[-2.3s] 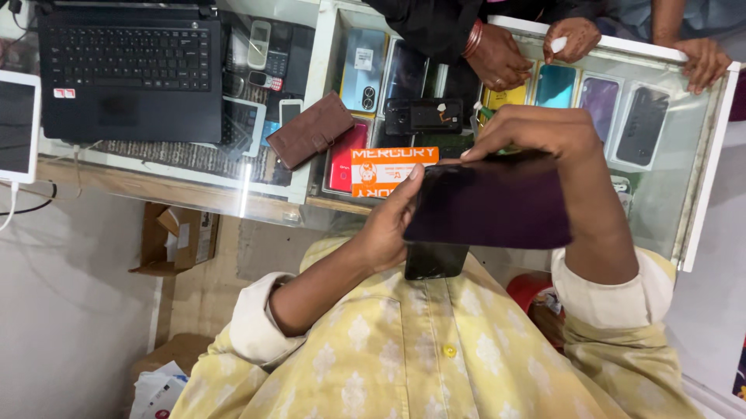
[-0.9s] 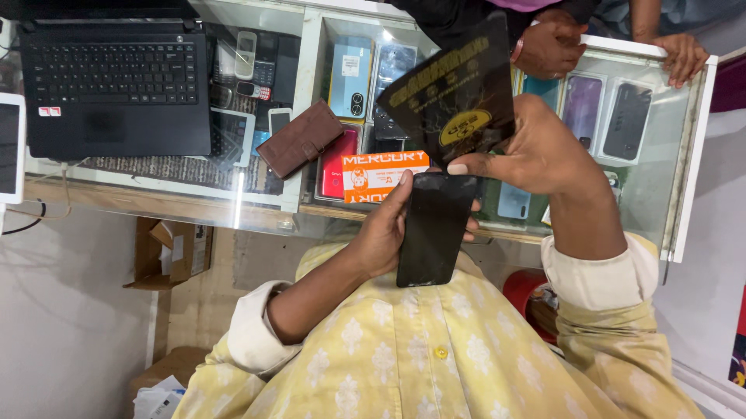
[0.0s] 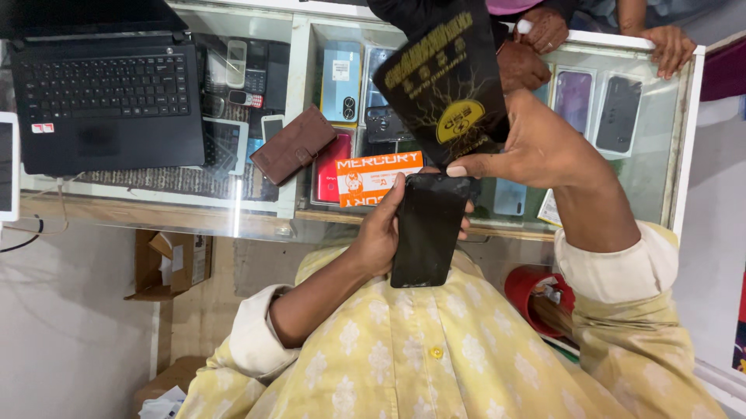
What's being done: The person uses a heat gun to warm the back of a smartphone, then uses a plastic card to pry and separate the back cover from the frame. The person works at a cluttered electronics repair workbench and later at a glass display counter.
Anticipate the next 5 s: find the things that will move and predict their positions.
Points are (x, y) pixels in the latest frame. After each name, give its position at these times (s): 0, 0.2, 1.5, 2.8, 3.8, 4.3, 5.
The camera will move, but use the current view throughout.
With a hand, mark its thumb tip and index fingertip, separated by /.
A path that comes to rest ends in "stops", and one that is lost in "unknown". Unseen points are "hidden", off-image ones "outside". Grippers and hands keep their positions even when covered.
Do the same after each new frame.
black smartphone: (429, 229) (422, 226) (413, 219) (416, 220) (423, 225) (424, 226) (426, 233)
black and yellow tempered glass card: (446, 86) (449, 84) (477, 77) (489, 79) (520, 103) (536, 114) (519, 106)
left hand: (395, 173)/(453, 178) (386, 169)/(449, 175) (377, 152)/(423, 158) (420, 179)/(414, 155) (449, 197)/(428, 165) (447, 201)/(428, 168) (417, 187)/(424, 175)
right hand: (456, 175)/(444, 124) (461, 173)/(451, 124) (443, 156)/(443, 140) (446, 157)/(449, 139) (447, 170)/(463, 145) (452, 175)/(471, 145) (453, 178)/(456, 163)

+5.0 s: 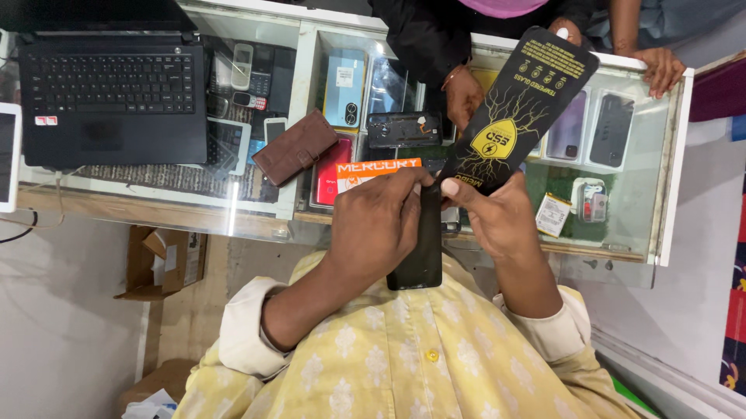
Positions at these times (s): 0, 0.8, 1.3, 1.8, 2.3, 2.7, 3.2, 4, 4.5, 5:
black and yellow tempered glass card: (516, 116) (527, 124) (531, 129) (521, 137) (518, 158) (517, 175) (563, 178) (537, 211) (530, 227) (561, 160)
left hand: (417, 190)/(423, 179) (423, 181)/(420, 178) (426, 182)/(421, 182) (422, 181)/(417, 180) (417, 182)/(408, 181) (418, 183)/(411, 181) (425, 184)/(415, 185) (426, 186)/(418, 185) (415, 189)/(411, 182) (431, 217)/(427, 193)
right hand: (451, 183)/(455, 170) (448, 184)/(460, 166) (446, 187)/(455, 189) (443, 191)/(454, 187) (437, 200)/(452, 196) (436, 202)/(449, 196) (455, 203)/(459, 204) (444, 201)/(453, 195) (441, 201)/(446, 193) (456, 210)/(469, 204)

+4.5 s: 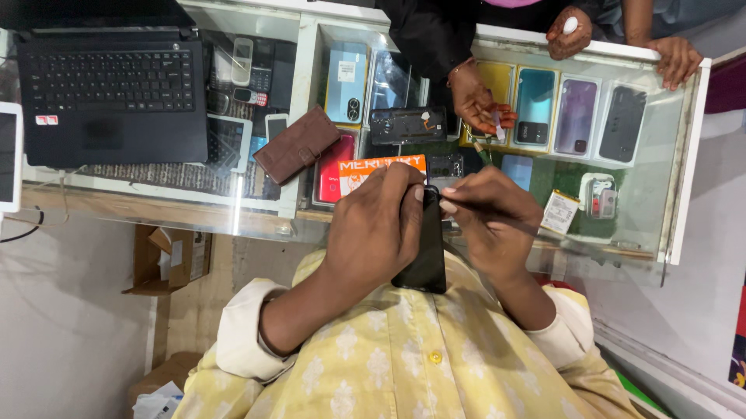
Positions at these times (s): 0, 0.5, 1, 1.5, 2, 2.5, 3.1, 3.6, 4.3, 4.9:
black smartphone: (429, 241) (424, 240) (429, 241) (427, 241) (435, 247) (433, 243) (428, 241) (426, 244) (435, 251) (445, 253)
black and yellow tempered glass card: (536, 228) (570, 159) (574, 207) (596, 235) (602, 192) (593, 212) (594, 256) (596, 268) (561, 247) (499, 326)
left hand: (418, 190)/(414, 183) (434, 219)/(430, 194) (451, 230)/(433, 194) (445, 228)/(435, 196) (461, 243)/(445, 203) (461, 239)/(441, 190) (450, 230)/(430, 203) (446, 232)/(428, 206) (463, 250)/(448, 201) (461, 250)/(457, 215)
right hand: (445, 201)/(450, 192) (460, 211)/(473, 204) (456, 209)/(459, 200) (481, 212)/(487, 204) (481, 211)/(490, 209) (477, 211)/(482, 206) (469, 216)/(478, 206) (472, 219)/(477, 209) (485, 220)/(501, 213) (480, 244)/(492, 222)

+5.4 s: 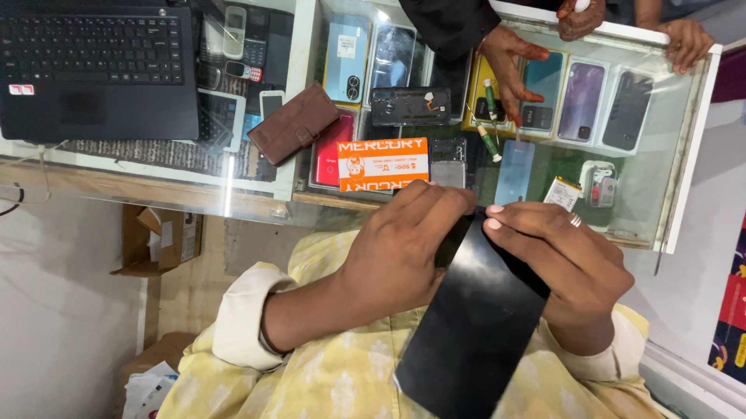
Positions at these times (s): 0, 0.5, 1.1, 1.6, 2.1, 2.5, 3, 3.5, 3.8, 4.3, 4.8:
black smartphone: (451, 243) (454, 248) (455, 239) (449, 231) (432, 232) (424, 229) (421, 227) (423, 228) (432, 239) (439, 244) (439, 243)
black and yellow tempered glass card: (476, 317) (523, 317) (611, 212) (590, 129) (554, 140) (533, 159) (516, 189) (518, 198) (554, 138) (572, 192) (605, 268)
left hand: (461, 252)/(469, 204) (471, 255)/(470, 206) (479, 240)/(466, 202) (470, 227)/(460, 186) (442, 186)/(426, 172) (427, 177)/(412, 172) (424, 175)/(404, 165) (421, 176)/(406, 170) (435, 189)/(423, 180) (453, 211)/(446, 179) (455, 240)/(452, 191)
right hand: (483, 245)/(499, 212) (497, 239)/(497, 210) (504, 217)/(503, 200) (489, 191)/(495, 181) (463, 199)/(472, 194) (451, 211)/(459, 214) (450, 241)/(456, 245) (454, 245)/(458, 243) (462, 199)/(473, 190) (466, 201)/(476, 198) (500, 216)/(514, 209)

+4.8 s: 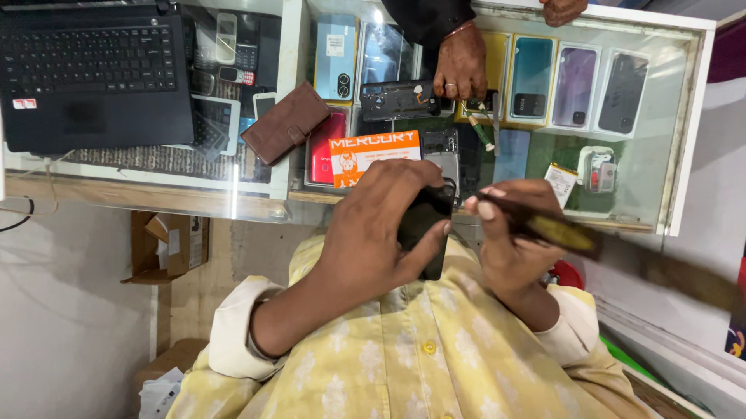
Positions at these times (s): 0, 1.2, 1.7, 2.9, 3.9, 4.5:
black smartphone: (424, 228) (432, 232) (434, 233) (441, 216) (439, 221) (441, 222)
black and yellow tempered glass card: (594, 247) (504, 308) (495, 309) (600, 87) (568, 83) (542, 80)
left hand: (441, 226)/(434, 176) (455, 234)/(452, 198) (451, 240)/(450, 195) (410, 154)/(492, 197) (411, 162)/(486, 194) (417, 167)/(487, 186)
right hand: (488, 201)/(502, 193) (478, 231)/(487, 196) (475, 226)/(481, 195) (498, 170)/(513, 166) (490, 179)/(498, 159) (490, 176)/(488, 144)

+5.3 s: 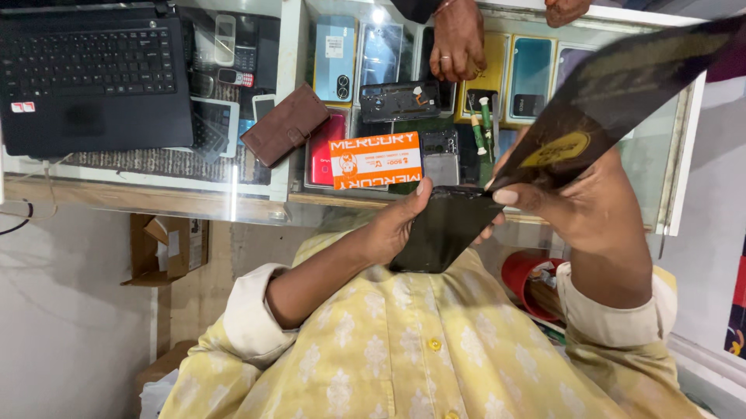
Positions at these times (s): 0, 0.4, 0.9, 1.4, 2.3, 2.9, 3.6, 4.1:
black smartphone: (444, 228) (444, 230) (446, 229) (448, 232) (453, 228) (459, 227) (464, 224) (465, 223)
black and yellow tempered glass card: (600, 107) (597, 120) (607, 117) (591, 132) (561, 97) (503, 86) (432, 111) (400, 180)
left hand: (422, 177)/(490, 206) (421, 180)/(480, 191) (420, 185)/(487, 200) (426, 189)/(491, 197) (435, 177)/(493, 212) (445, 173)/(504, 192) (459, 185)/(504, 202) (463, 191)/(503, 197)
right hand: (501, 193)/(507, 176) (498, 196)/(502, 190) (503, 193)/(508, 180) (488, 199)/(498, 184) (473, 183)/(488, 173) (469, 177)/(478, 160) (478, 178)/(489, 149) (451, 184)/(436, 141)

